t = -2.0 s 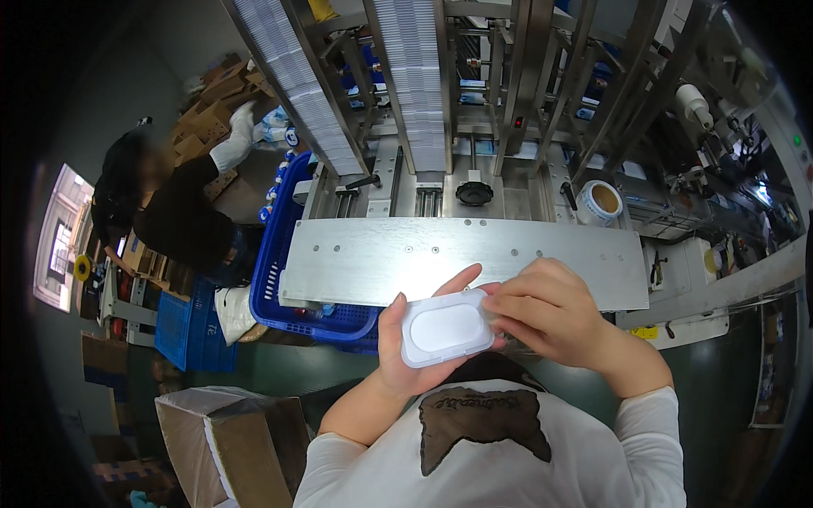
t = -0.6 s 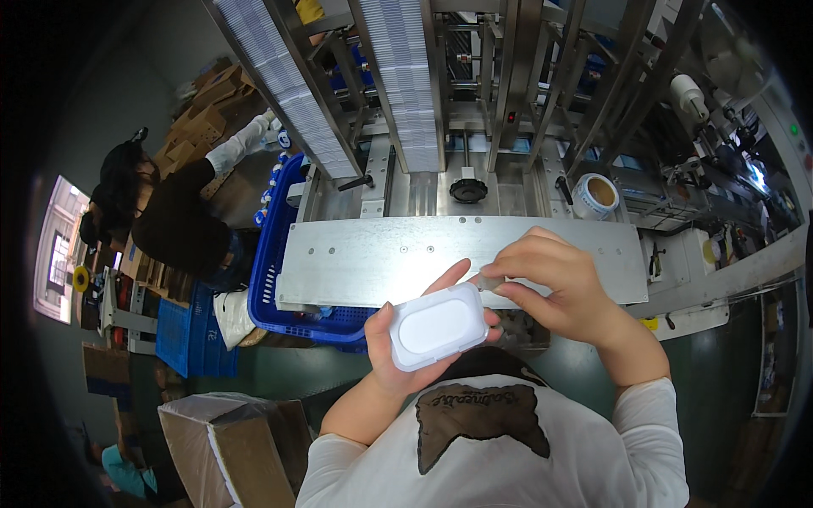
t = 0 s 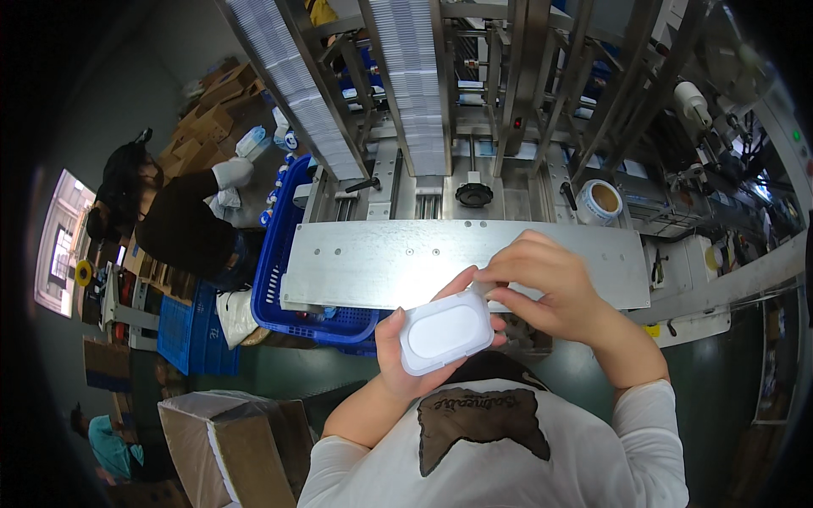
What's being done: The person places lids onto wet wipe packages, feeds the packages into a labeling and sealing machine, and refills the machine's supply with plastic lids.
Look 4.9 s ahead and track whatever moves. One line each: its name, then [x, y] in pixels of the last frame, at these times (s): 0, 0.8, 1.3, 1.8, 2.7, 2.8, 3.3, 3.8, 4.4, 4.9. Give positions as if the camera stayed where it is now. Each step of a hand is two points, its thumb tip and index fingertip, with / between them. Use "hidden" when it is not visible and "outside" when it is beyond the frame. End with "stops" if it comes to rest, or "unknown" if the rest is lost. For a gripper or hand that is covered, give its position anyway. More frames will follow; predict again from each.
white plastic lid: [446, 331] [423, 324] [420, 334] [422, 335] [420, 322] [415, 324] [414, 317] stops
small wad of clear glue: [483, 287] [504, 315] [518, 304] [503, 312] [491, 308] [517, 291] [503, 300] [449, 334] [503, 308] [463, 328]
left hand: [396, 305]/[473, 271] [365, 302]/[447, 265] [365, 325]/[447, 273] [368, 330]/[448, 276] [371, 319]/[446, 266] [368, 318]/[443, 267] [371, 314]/[443, 260] stops
right hand: [497, 298]/[487, 282] [511, 324]/[502, 308] [516, 314]/[517, 296] [513, 319]/[513, 303] [502, 318]/[498, 305] [515, 306]/[513, 291] [509, 308]/[506, 291] [477, 333]/[466, 319] [514, 306]/[513, 289] [472, 339]/[461, 323]

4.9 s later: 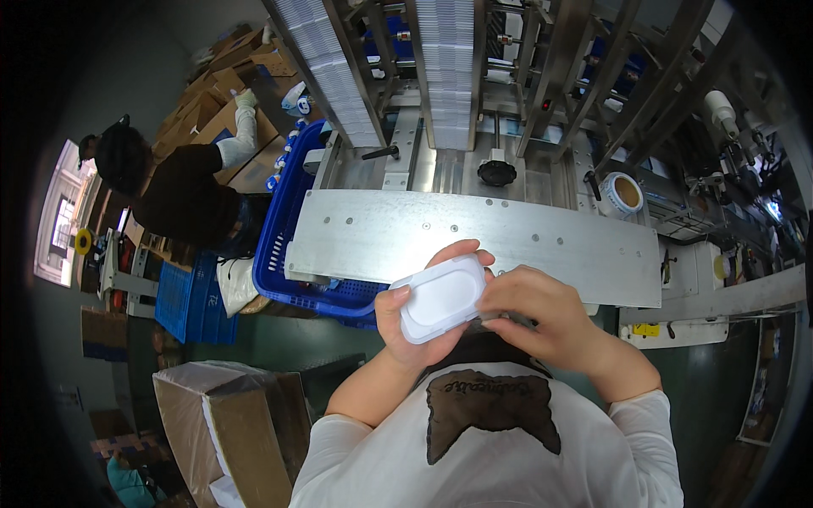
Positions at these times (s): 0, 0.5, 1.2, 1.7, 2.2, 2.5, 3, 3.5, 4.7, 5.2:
white plastic lid: [441, 298] [440, 308] [440, 313] [446, 308] [453, 307] [480, 287] [601, 243] [604, 251] [584, 261] [554, 272]
small wad of clear glue: [488, 314] [492, 305] [499, 293] [593, 287] [664, 279] [694, 275] [771, 297] [800, 298] hidden hidden
printed baby wipes label: hidden hidden hidden hidden hidden hidden hidden [604, 252] [583, 261] [554, 274]
left hand: [397, 289]/[473, 242] [399, 298]/[475, 251] [406, 301]/[478, 258] [423, 299]/[493, 258] [421, 289]/[493, 257] [415, 238]/[517, 236] [596, 241]/[597, 239] [610, 265]/[600, 242] [594, 264]/[581, 256] [569, 270]/[547, 279]
right hand: [495, 325]/[486, 308] [503, 328]/[484, 314] [511, 317]/[500, 303] [473, 341]/[460, 333] [504, 321]/[498, 305] [693, 292]/[702, 254] [769, 294]/[774, 293] [798, 285]/[802, 304] [719, 217]/[721, 215] [715, 207]/[717, 204]

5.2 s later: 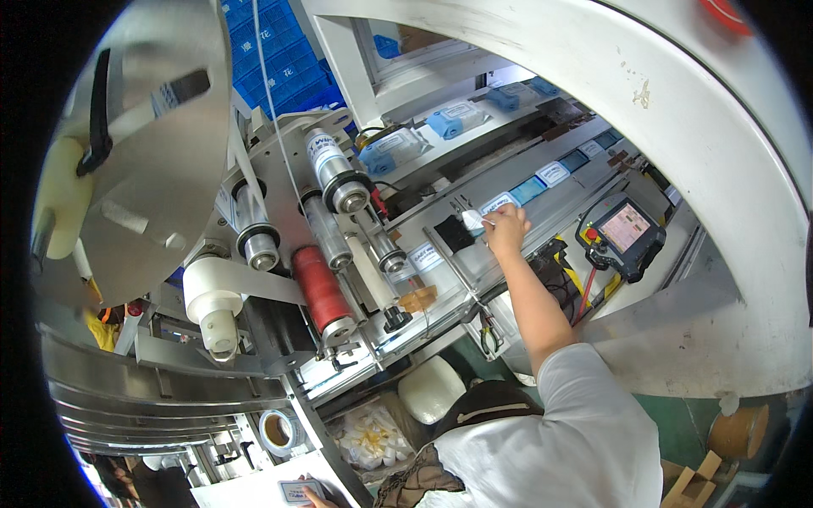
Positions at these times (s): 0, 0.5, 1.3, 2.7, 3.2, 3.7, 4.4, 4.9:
white plastic lid: [301, 491] [296, 490] outside outside outside outside outside [336, 499]
printed baby wipes label: [475, 221] [437, 262] [346, 506] outside outside outside outside hidden
printed baby wipes label: [301, 493] [296, 492] outside outside outside outside stops
left hand: [307, 487]/[308, 491] [297, 489]/[292, 483] outside outside outside outside outside [338, 500]/[341, 493]
right hand: [488, 223]/[490, 216] [450, 293]/[432, 282] outside/[338, 494] outside outside outside outside outside

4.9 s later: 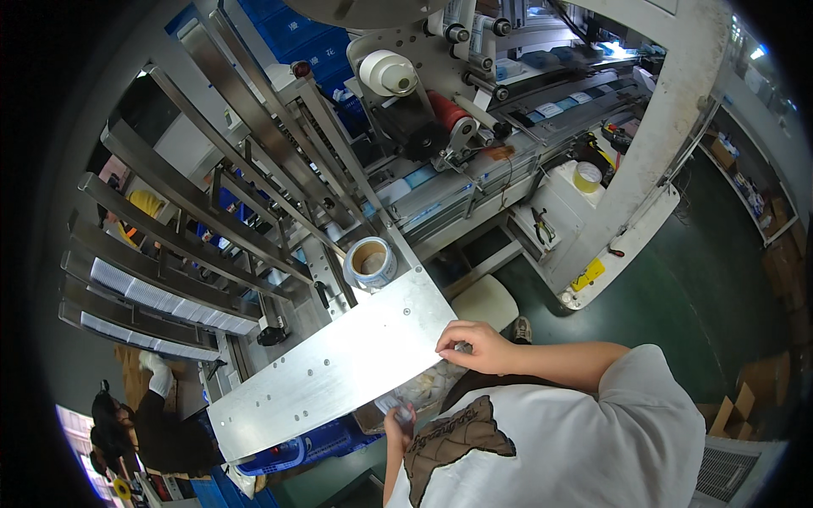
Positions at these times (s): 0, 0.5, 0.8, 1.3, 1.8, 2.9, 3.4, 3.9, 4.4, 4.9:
white plastic lid: [394, 408] [393, 406] [392, 427] [395, 381] [405, 378] [403, 369] [403, 370] [397, 373] [394, 377] [389, 376]
printed baby wipes label: [397, 418] [394, 424] [392, 427] hidden hidden [403, 369] [403, 370] [397, 373] [392, 376] [388, 375]
left hand: [397, 407]/[400, 402] [388, 403]/[394, 395] [368, 433]/[388, 399] [390, 387]/[388, 378] [397, 389]/[399, 379] [366, 372]/[383, 338] [364, 373]/[386, 339] [359, 381]/[378, 346] [364, 384]/[373, 350] [358, 383]/[368, 348]
right hand: [445, 356]/[442, 351] [452, 355]/[449, 351] [433, 383]/[427, 376] [418, 381]/[408, 369] [421, 375]/[420, 374] [435, 371]/[430, 374] [436, 360]/[426, 349] [426, 394]/[416, 385] [424, 392]/[413, 384] [420, 396]/[406, 382]

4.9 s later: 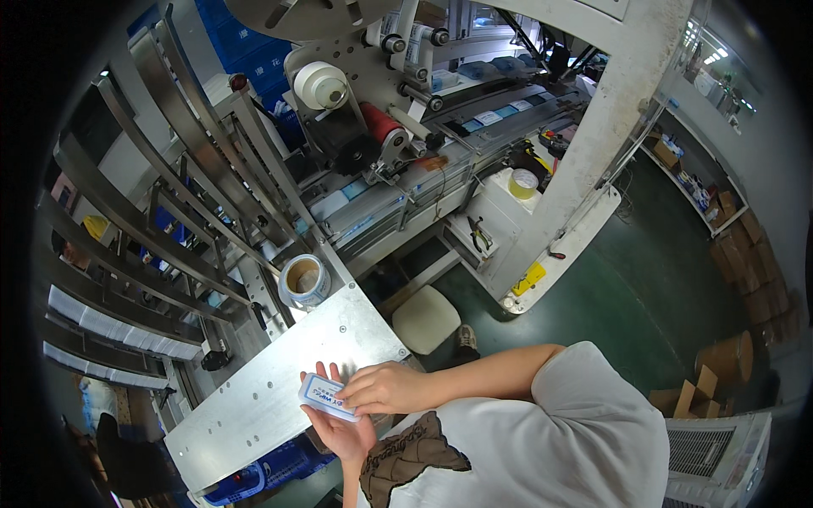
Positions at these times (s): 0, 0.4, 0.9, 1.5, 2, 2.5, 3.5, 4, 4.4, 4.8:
white plastic lid: [330, 398] [328, 397] [333, 397] [339, 402] [364, 425] [374, 411] [363, 459] [264, 492] [245, 474] [225, 471]
printed baby wipes label: [329, 396] [327, 396] [334, 397] [334, 397] [355, 303] [362, 353] [364, 420] [334, 459] hidden hidden
left hand: [300, 407]/[306, 371] [300, 408]/[302, 373] [312, 403]/[305, 372] [328, 401]/[312, 377] [365, 418]/[350, 396] [384, 410]/[361, 371] [354, 458]/[357, 424] [239, 477]/[249, 462] [217, 466]/[227, 467] [227, 463]/[224, 464]
right hand: [363, 415]/[347, 402] [360, 411]/[349, 404] [364, 411]/[342, 392] [367, 408]/[361, 401] [372, 314]/[371, 311] [370, 342]/[368, 344] [363, 419]/[354, 411] [331, 455]/[325, 452] [325, 443]/[328, 434] [240, 478]/[235, 471]

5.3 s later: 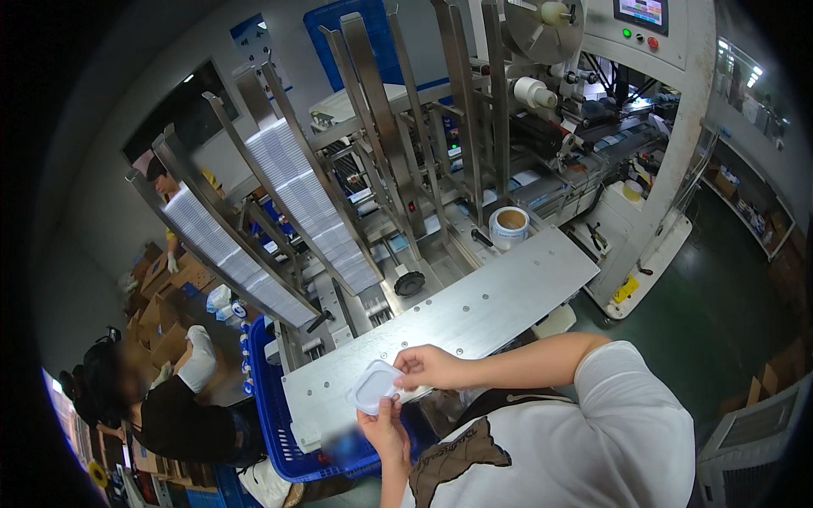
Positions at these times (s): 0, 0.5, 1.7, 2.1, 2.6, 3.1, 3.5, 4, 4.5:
white plastic lid: [377, 387] [360, 333] hidden hidden hidden hidden hidden hidden hidden
left hand: [381, 397]/[374, 391] [386, 383]/[375, 375] [371, 383]/[367, 379] [381, 402]/[379, 402] [441, 477]/[438, 478] outside outside outside outside
right hand: [396, 382]/[390, 375] [375, 324]/[369, 320] [380, 169]/[360, 169] [565, 352]/[559, 348] [601, 399]/[593, 393] [546, 455]/[534, 449] [484, 496]/[471, 492] outside outside

